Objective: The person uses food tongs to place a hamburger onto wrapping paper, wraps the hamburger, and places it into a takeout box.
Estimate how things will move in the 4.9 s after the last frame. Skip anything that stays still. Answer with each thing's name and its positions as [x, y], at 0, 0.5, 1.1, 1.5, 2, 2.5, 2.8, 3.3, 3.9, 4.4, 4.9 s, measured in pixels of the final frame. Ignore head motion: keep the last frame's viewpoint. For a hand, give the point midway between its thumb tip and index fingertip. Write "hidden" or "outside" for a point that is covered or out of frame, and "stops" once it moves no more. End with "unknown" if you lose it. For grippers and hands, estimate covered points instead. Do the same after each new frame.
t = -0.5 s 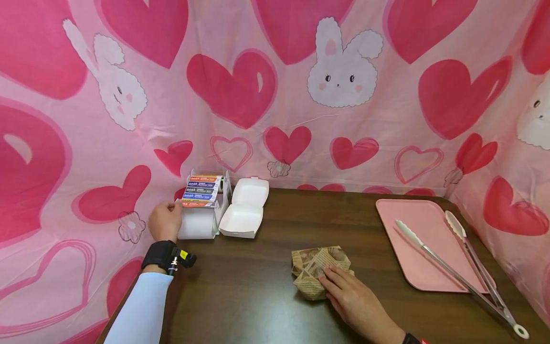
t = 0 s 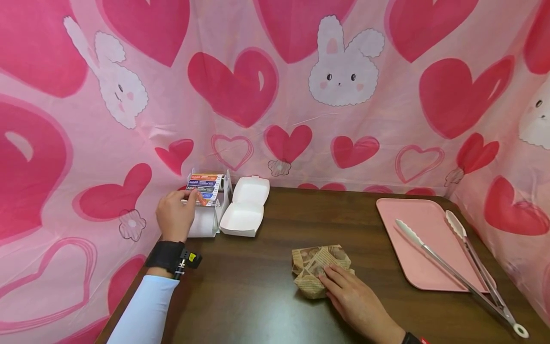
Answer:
orange sticker label: [201, 201] [250, 201] [322, 239] [326, 249] [324, 253] stops
left hand: [187, 191] [234, 199] [303, 237] [309, 250] [307, 256] [305, 257] [303, 256] [302, 258] [315, 266] stops
right hand: [320, 288] [321, 289] [321, 289] [320, 288] [319, 281] [320, 270] stops

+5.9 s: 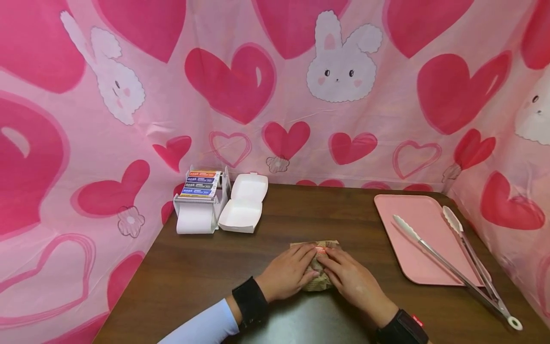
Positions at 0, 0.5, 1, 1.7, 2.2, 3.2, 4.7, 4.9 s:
paper-wrapped hamburger: [317, 267] [329, 267] [340, 269] [350, 271] [353, 271] [364, 276] [369, 280] [369, 280]
orange sticker label: [321, 249] [330, 250] [343, 253] [353, 255] [356, 255] [367, 261] [371, 263] [373, 263]
white clamshell takeout box: [243, 208] [243, 208] [245, 208] [245, 210] [258, 217] [295, 238] [307, 237] [308, 237]
left hand: [314, 263] [285, 243] [242, 229] [243, 234] [257, 244] [297, 272] [315, 271] [320, 269]
right hand: [319, 268] [333, 270] [347, 273] [358, 275] [361, 276] [371, 280] [378, 278] [385, 276]

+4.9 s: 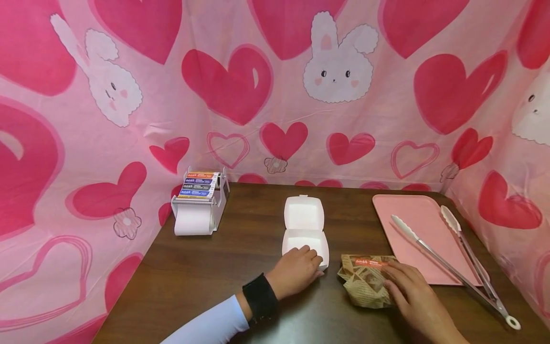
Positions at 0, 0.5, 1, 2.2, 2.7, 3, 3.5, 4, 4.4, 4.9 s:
paper-wrapped hamburger: [367, 280] [373, 281] [373, 280] [330, 248] [308, 245] [306, 247] stops
orange sticker label: [370, 263] [375, 264] [376, 264] [336, 231] [312, 227] [309, 230] [308, 233] stops
left hand: [318, 270] [348, 278] [351, 273] [307, 241] [285, 235] [283, 238] [283, 242] [279, 243] [283, 245] [285, 247]
right hand: [383, 276] [399, 270] [396, 272] [351, 240] [326, 235] [322, 239] [322, 243] [325, 250] [322, 253] [319, 255]

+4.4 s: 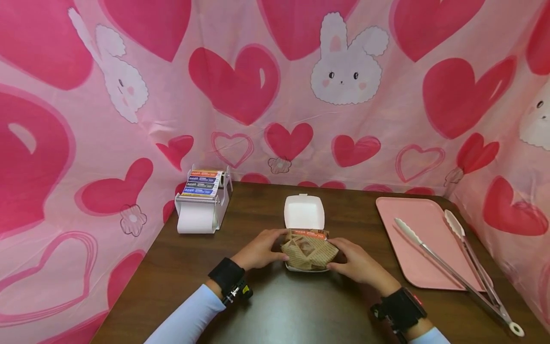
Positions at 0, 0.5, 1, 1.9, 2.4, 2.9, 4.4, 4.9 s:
paper-wrapped hamburger: [308, 250] [307, 252] [308, 247] [306, 255] [306, 259] stops
orange sticker label: [308, 234] [308, 236] [308, 231] [308, 239] [308, 243] stops
white clamshell takeout box: [306, 239] [306, 241] [304, 238] [305, 244] [305, 247] stops
left hand: [285, 246] [287, 248] [285, 245] [288, 248] [289, 253] stops

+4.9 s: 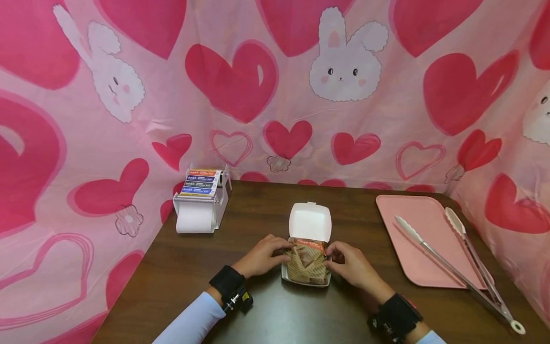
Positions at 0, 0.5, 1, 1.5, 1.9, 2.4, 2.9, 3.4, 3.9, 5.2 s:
paper-wrapped hamburger: [307, 262] [308, 261] [309, 262] [309, 262] [309, 262] [309, 270] [309, 279] [308, 280] [308, 281] hidden
left hand: [289, 255] [281, 242] [282, 219] [286, 210] [290, 214] [292, 252] [294, 265] [293, 265] [293, 265] [292, 261]
right hand: [323, 262] [331, 249] [329, 223] [329, 216] [328, 217] [326, 256] [327, 264] stops

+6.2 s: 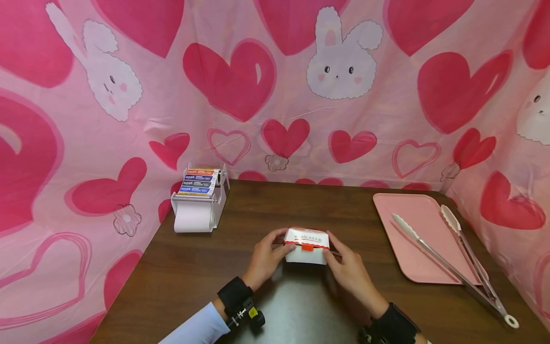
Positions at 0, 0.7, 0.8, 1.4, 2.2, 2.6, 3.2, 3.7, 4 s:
right hand: [323, 243] [323, 242] [323, 242] [318, 241] [315, 241] [313, 242] [313, 242] stops

